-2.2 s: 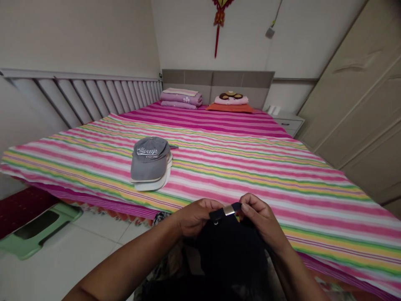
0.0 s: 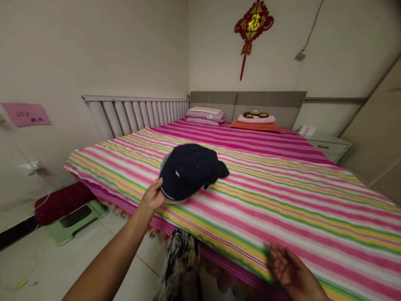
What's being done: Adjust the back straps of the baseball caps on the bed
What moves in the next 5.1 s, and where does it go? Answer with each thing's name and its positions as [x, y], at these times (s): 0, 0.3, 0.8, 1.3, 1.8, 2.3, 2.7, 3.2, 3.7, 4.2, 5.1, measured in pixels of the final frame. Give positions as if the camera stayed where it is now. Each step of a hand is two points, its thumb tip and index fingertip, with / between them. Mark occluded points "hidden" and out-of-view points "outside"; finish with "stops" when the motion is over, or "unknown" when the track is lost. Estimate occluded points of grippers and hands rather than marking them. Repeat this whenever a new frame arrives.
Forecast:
navy baseball cap: [190, 170] [179, 152] [174, 165] [175, 168] [176, 168] [178, 167] [178, 168] [178, 167] [180, 169] [180, 169] [176, 170]
left hand: [165, 178]/[168, 169] [162, 166]/[164, 162] [159, 175]/[159, 172] [158, 180]/[155, 182] unknown
right hand: [276, 250]/[280, 245] [267, 252]/[272, 249] [266, 252]/[271, 249] [267, 252]/[271, 249] [266, 251]/[270, 250] [267, 247]/[270, 250] [269, 246]/[270, 250] [264, 248]/[262, 252] [268, 249]/[264, 265] [315, 225]/[287, 227] [241, 256]/[247, 269]

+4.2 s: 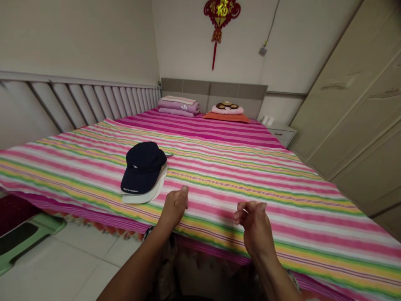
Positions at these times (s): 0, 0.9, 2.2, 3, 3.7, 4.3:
navy baseball cap: [143, 166] [142, 167] [197, 188] [221, 237] [218, 258] [206, 263]
left hand: [185, 185]/[186, 208] [127, 193]/[125, 193] [187, 230]/[185, 217] [189, 222]/[194, 211] [194, 216]/[203, 209] [195, 216]/[198, 212]
right hand: [263, 203]/[245, 208] [209, 240]/[215, 251] [232, 214]/[216, 205] [250, 230]/[244, 221] [258, 247]/[254, 233] [250, 248]/[244, 245]

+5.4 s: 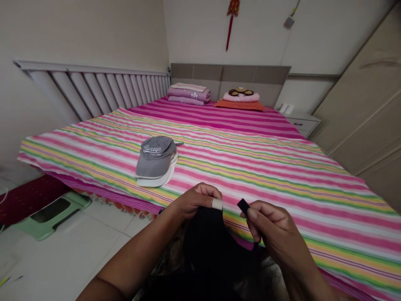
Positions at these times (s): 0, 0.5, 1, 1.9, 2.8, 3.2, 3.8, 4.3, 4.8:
navy baseball cap: [216, 251] [219, 254] [220, 256] [218, 256] [221, 255] [221, 255] [224, 257] [223, 258] [221, 262]
left hand: [219, 204]/[220, 205] [223, 207]/[224, 208] [226, 210]/[226, 209] [230, 212]/[231, 205] [233, 214]/[233, 205] [235, 211]/[235, 206] [236, 210]/[237, 203] [237, 216]/[237, 207] [236, 211]/[237, 209]
right hand: [246, 209]/[248, 224] [237, 214]/[243, 227] [236, 211]/[238, 224] [237, 214]/[236, 221] [240, 210]/[240, 219] [242, 210]/[241, 219] [238, 207]/[243, 217] [239, 211]/[245, 213] [238, 214]/[244, 208]

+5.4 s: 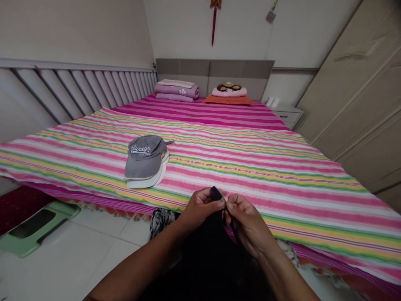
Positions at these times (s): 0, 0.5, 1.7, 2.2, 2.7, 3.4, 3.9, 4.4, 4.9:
navy baseball cap: [214, 251] [216, 245] [218, 251] [219, 246] [220, 247] [221, 247] [221, 250] [221, 255] [223, 252]
left hand: [225, 204]/[224, 194] [219, 196]/[216, 193] [225, 225]/[227, 197] [221, 211]/[218, 213] [220, 210]/[220, 210] [220, 209]/[217, 212] [219, 214]/[218, 215] [226, 221]/[225, 221] [222, 214]/[221, 214]
right hand: [228, 202]/[229, 204] [229, 203]/[226, 209] [223, 209]/[230, 220] [228, 202]/[232, 220] [228, 211]/[232, 215] [227, 217]/[228, 209] [226, 223]/[225, 221] [225, 224]/[223, 220] [236, 210]/[229, 216]

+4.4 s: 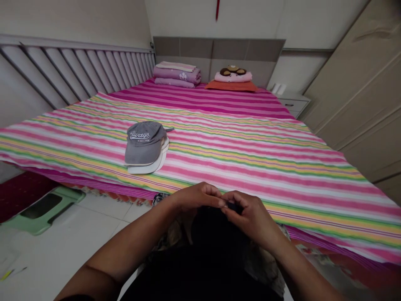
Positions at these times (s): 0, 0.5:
right hand: [223, 207]/[221, 203] [235, 193]/[227, 199]

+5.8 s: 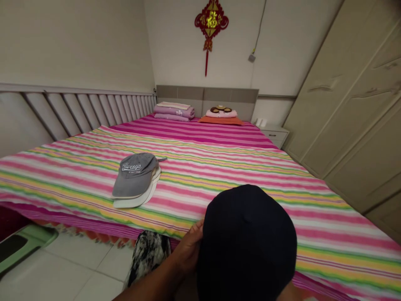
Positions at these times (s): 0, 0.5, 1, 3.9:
navy baseball cap: [247, 241] [229, 228] [254, 208] [275, 201]
left hand: [210, 228]/[215, 222] [205, 211]/[209, 201] [210, 217]/[217, 218] [112, 193]/[110, 192]

